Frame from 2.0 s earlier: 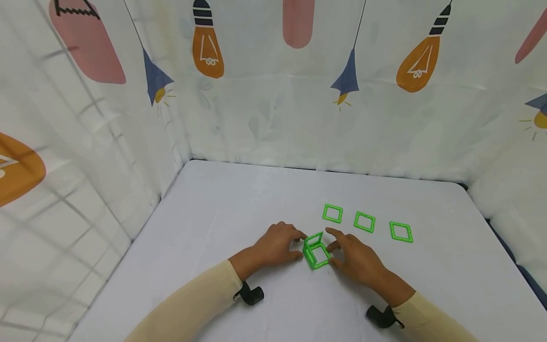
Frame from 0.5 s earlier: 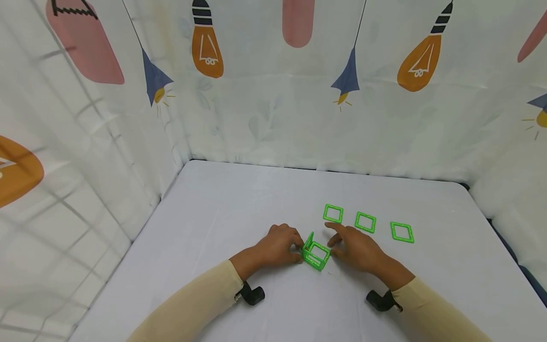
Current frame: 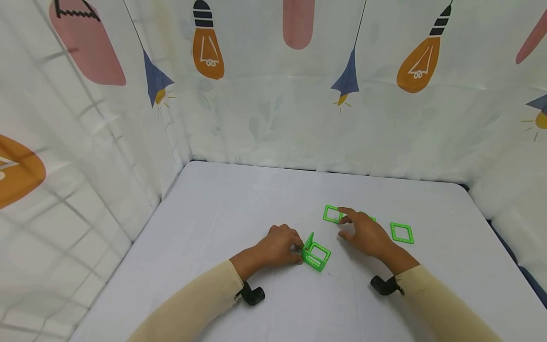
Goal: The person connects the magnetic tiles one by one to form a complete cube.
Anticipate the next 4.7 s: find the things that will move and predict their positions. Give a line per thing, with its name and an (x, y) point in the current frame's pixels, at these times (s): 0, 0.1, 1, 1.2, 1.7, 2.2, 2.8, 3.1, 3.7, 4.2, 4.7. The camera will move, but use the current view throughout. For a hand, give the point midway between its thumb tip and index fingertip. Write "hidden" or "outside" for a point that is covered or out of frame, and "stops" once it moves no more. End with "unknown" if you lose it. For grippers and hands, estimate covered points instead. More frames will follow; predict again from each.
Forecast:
green square magnetic tile: (333, 215) (333, 215) (334, 214) (333, 214) (333, 214) (334, 213) (335, 215) (335, 217) (334, 224) (331, 231) (328, 235)
right hand: (332, 223) (333, 221) (333, 211) (333, 212) (332, 213) (331, 214) (333, 215) (334, 218) (334, 227) (331, 234) (328, 238)

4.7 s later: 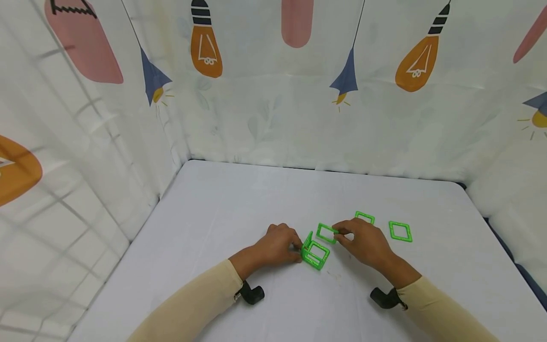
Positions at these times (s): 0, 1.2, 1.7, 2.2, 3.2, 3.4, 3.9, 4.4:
green square magnetic tile: (327, 234) (323, 239) (321, 240) (321, 240) (322, 240) (321, 239) (329, 247) (330, 249)
right hand: (327, 237) (322, 244) (321, 245) (322, 246) (322, 252) (321, 253) (321, 252) (321, 248)

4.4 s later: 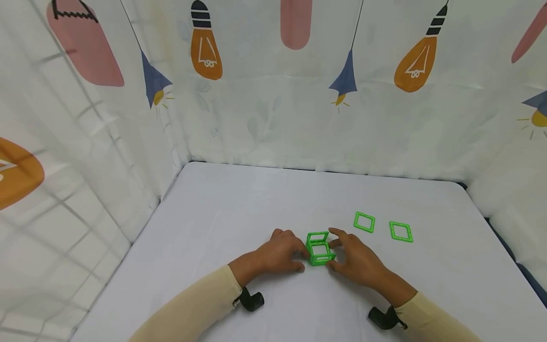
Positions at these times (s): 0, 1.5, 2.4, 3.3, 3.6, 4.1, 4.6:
left hand: (299, 267) (297, 256) stops
right hand: (321, 249) (322, 243) (320, 243) (349, 229) (360, 224) (371, 220) (370, 220)

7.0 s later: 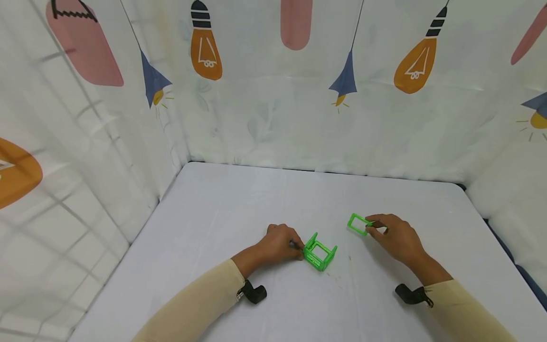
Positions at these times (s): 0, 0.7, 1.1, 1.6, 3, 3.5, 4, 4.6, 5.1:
green square magnetic tile: (359, 225) (344, 232) (338, 233) (333, 236) (329, 240) (327, 242) (326, 242) (326, 241) (321, 238)
right hand: (361, 227) (344, 236) (339, 237) (333, 240) (330, 246) (330, 248) (330, 248) (329, 251) (324, 255)

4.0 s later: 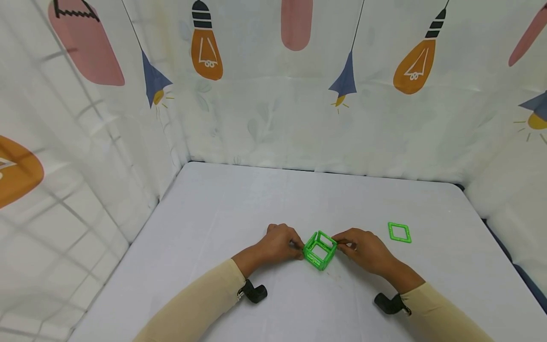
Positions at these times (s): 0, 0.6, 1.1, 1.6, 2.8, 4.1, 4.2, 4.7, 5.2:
right hand: (330, 247) (329, 251) (324, 254) (323, 253) (364, 239) (399, 236) stops

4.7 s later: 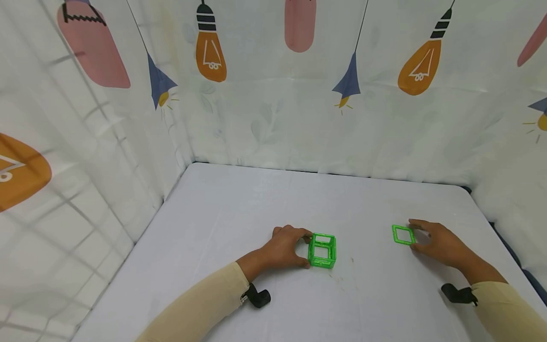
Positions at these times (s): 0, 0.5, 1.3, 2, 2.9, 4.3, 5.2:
green square magnetic tile: (404, 235) (401, 236) (384, 232) (369, 234) (353, 239) (336, 243) (328, 244)
right hand: (406, 238) (403, 236) (385, 231) (370, 232) (354, 236) (335, 240) (328, 241)

